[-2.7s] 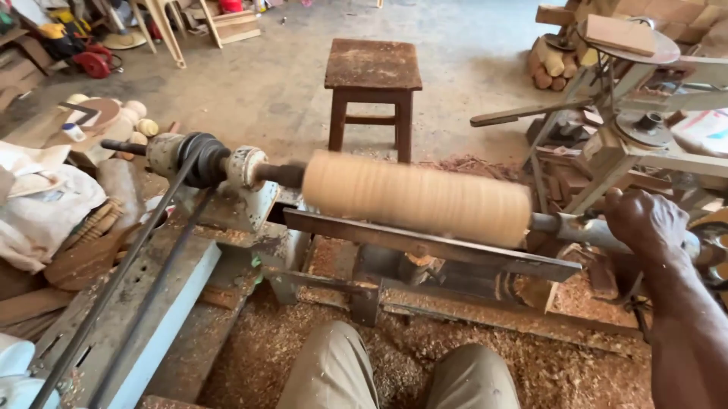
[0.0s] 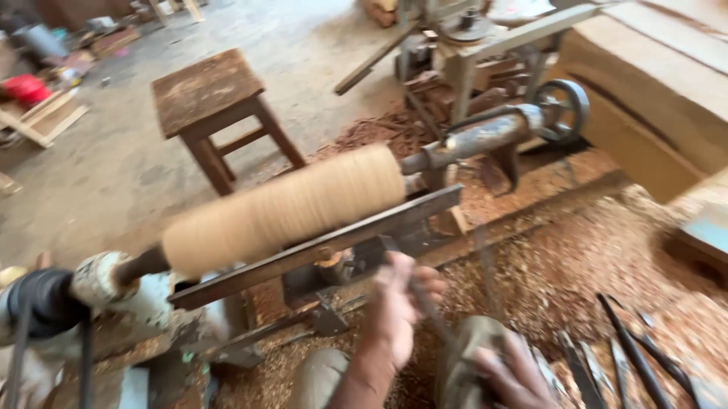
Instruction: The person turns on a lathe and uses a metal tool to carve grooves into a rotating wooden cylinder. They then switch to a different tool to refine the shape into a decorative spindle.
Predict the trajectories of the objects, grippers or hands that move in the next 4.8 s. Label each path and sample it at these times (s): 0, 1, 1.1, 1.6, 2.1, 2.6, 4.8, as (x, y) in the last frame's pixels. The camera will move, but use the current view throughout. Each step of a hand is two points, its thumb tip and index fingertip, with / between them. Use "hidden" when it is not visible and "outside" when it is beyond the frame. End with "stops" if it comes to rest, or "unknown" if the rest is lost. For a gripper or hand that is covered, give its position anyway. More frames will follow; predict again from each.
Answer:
large metal divider calipers: (464, 324) (419, 288) (418, 288) (545, 278) (580, 156) (559, 176) (559, 176)
narrow gouge with round dark handle: hidden hidden hidden hidden hidden outside (404, 329)
left hand: (403, 257)/(427, 265) (361, 230)/(371, 230) (361, 230)/(372, 230) (354, 302)/(370, 297) unknown
right hand: (482, 388)/(484, 353) (422, 301)/(445, 261) (422, 301)/(445, 262) (541, 324)/(567, 291) (576, 170)/(577, 158) outside (433, 382)/(428, 345)

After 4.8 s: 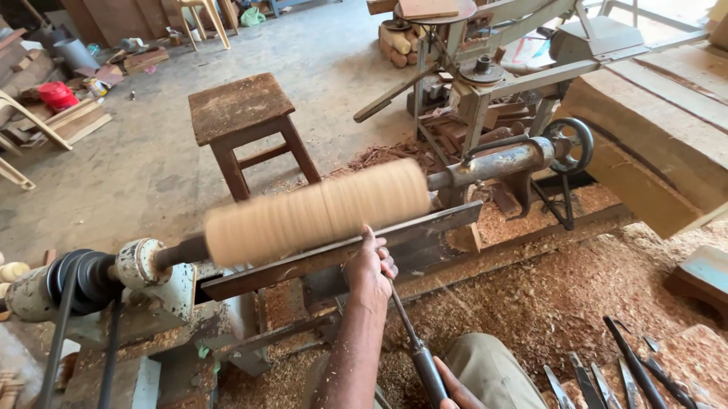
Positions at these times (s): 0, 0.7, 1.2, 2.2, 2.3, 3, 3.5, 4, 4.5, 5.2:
right hand: (445, 398)/(438, 362) (440, 389)/(436, 358) (443, 389)/(437, 353) (437, 391)/(434, 354) (439, 390)/(436, 352) (444, 381)/(436, 349) (445, 380)/(433, 347) (435, 384)/(431, 355) (436, 387)/(436, 353) (443, 379)/(435, 349)

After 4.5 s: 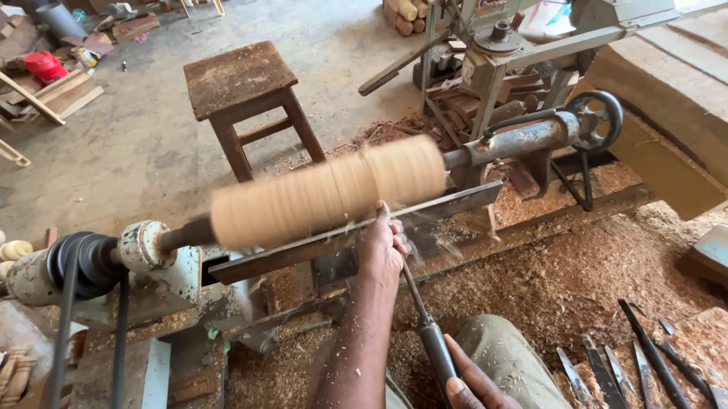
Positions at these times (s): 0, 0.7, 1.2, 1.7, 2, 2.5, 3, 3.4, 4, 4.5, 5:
narrow gouge with round dark handle: (427, 322) (429, 318) (426, 309) (422, 317) (425, 317) (426, 320) (424, 319) (448, 328) outside outside outside
wide flat dark steel chisel: (603, 375) (603, 375) (603, 375) (603, 375) (603, 375) (603, 375) (603, 375) (603, 375) (603, 375) (603, 375) (543, 334)
left hand: (381, 199)/(391, 216) (374, 199)/(387, 220) (372, 201)/(382, 211) (377, 201)/(386, 211) (379, 199)/(386, 210) (378, 203)/(387, 219) (379, 203)/(386, 214) (395, 209)/(402, 225) (473, 350)/(471, 351) (401, 370)/(403, 372) (461, 405)/(453, 390)
right hand: (450, 373)/(449, 337) (459, 366)/(449, 334) (459, 375)/(447, 343) (443, 372)/(444, 340) (448, 370)/(446, 332) (454, 369)/(449, 337) (448, 373)/(445, 338) (484, 385)/(477, 344) outside (642, 401)/outside (586, 372)/(594, 388)

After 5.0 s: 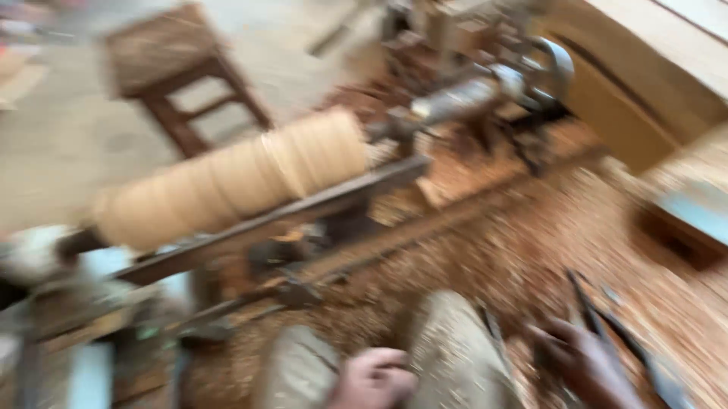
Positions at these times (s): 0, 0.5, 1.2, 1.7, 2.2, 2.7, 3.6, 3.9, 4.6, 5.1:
wide flat dark steel chisel: (432, 311) (387, 273) (360, 262) (347, 262) (355, 254) (364, 251) (371, 238) (375, 242) (366, 244) (379, 224)
left hand: (394, 369)/(392, 353) (361, 219)/(373, 225) (280, 188)/(309, 190) (281, 182)/(307, 189) (281, 181)/(306, 188) (276, 184)/(300, 185) (285, 184)/(312, 186) (284, 182)/(310, 185) (282, 185)/(306, 186) (275, 194)/(304, 187)
right hand: (523, 327)/(532, 341) (434, 318)/(432, 274) (400, 298)/(393, 269) (381, 306)/(384, 269) (396, 292)/(388, 259) (398, 289)/(387, 260) (412, 270)/(401, 245) (404, 269)/(397, 247) (404, 273)/(394, 249) (425, 243)/(403, 224)

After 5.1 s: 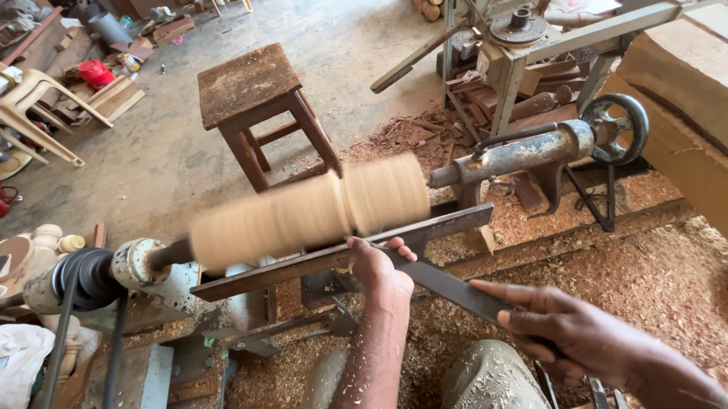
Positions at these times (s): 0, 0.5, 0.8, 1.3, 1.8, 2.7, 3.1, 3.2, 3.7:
wide flat dark steel chisel: (455, 291) (440, 309) (450, 290) (442, 308) (440, 307) (440, 298) (459, 299) (457, 321) outside
left hand: (347, 240)/(374, 236) (352, 236)/(385, 243) (349, 241)/(374, 237) (350, 235)/(374, 237) (355, 232)/(375, 234) (347, 236)/(371, 238) (354, 255)/(384, 249) (374, 264)/(416, 266) (461, 391)/(461, 396)
right hand: (504, 319)/(477, 292) (481, 354)/(466, 322) (505, 315)/(480, 291) (484, 351)/(465, 321) (473, 344)/(459, 314) (494, 335)/(475, 309) (505, 334)/(484, 304) (502, 363)/(498, 354) outside

